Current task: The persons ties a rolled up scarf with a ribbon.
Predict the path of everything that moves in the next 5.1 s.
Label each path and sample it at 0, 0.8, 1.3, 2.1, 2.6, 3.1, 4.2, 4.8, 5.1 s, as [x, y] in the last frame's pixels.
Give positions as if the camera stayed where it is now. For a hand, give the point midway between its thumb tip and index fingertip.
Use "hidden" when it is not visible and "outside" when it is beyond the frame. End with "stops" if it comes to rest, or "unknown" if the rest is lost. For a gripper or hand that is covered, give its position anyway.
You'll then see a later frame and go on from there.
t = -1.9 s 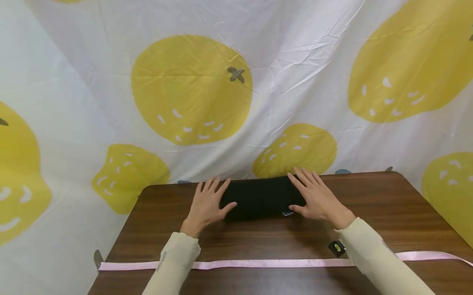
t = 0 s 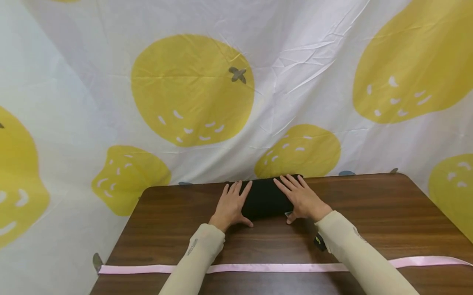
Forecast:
left hand: [254, 200] [253, 195] [256, 195] [253, 196] [250, 190] [251, 190] [245, 192] stops
right hand: [281, 197] [279, 192] [282, 190] [282, 193] [284, 190] [289, 192] [286, 205] [283, 207] [282, 212]

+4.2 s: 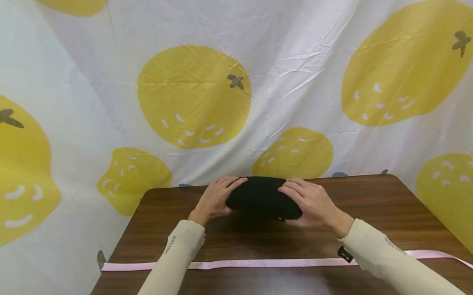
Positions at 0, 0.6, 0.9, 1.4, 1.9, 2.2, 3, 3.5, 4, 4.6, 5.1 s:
rolled black scarf: [263, 197] [262, 198] [263, 199] [263, 203] [260, 208] [257, 214] [256, 224] [269, 229] [277, 229] [281, 235] [279, 237]
left hand: [242, 191] [239, 190] [242, 191] [244, 190] [244, 194] [241, 198] [245, 205] [259, 207] [266, 207] stops
right hand: [281, 202] [278, 202] [277, 208] [275, 214] [270, 221] [266, 228] [263, 244] [277, 249] [281, 250] [280, 261] [271, 260]

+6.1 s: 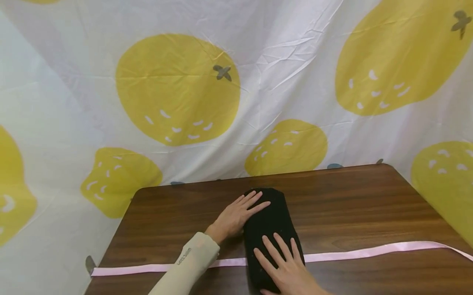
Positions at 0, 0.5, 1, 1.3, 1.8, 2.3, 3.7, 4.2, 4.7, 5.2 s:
left hand: [259, 208] [258, 208] [257, 208] [250, 201] [236, 205] [233, 213] [237, 246] [236, 250] stops
right hand: [257, 264] [257, 264] [256, 264] [259, 251] [280, 219] [296, 211] [305, 249] stops

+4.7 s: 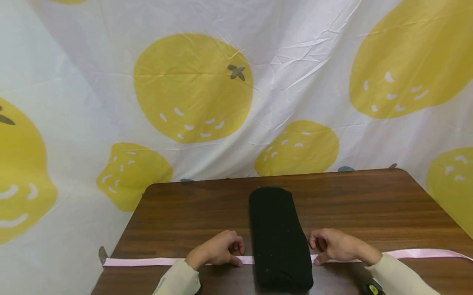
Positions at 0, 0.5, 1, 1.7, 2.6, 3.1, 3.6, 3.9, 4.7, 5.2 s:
pink satin ribbon: [282, 260] [282, 259] [282, 257] [282, 255] [281, 246] [280, 242] [280, 241] [280, 241] [280, 239] [280, 237]
left hand: [244, 253] [242, 251] [244, 249] [243, 247] [244, 231] [241, 223] [239, 219] [237, 224] [239, 218] [243, 213]
right hand: [311, 250] [314, 253] [314, 245] [312, 240] [310, 227] [310, 221] [313, 219] [320, 222] [322, 220] [312, 217]

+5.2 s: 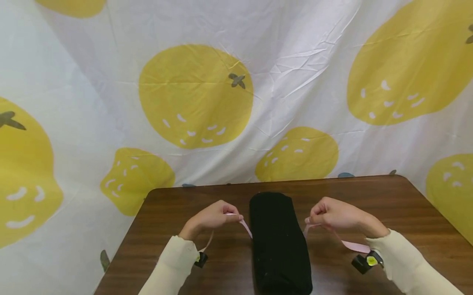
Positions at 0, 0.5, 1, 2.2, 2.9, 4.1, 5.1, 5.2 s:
pink satin ribbon: [279, 241] [279, 239] [279, 236] [277, 228] [277, 225] [275, 220] [274, 215] [274, 214]
left hand: [243, 217] [248, 213] [253, 211] [263, 206] [265, 206] [267, 207] [274, 203] [274, 203]
right hand: [311, 222] [303, 216] [299, 211] [286, 205] [282, 203] [274, 203] [268, 208] [266, 207]

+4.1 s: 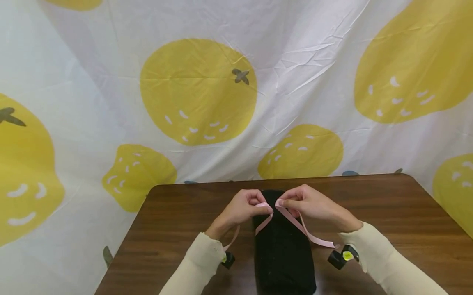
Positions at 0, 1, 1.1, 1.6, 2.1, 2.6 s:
left hand: [270, 205] [278, 202] [278, 202] [276, 198] [268, 195] [262, 189]

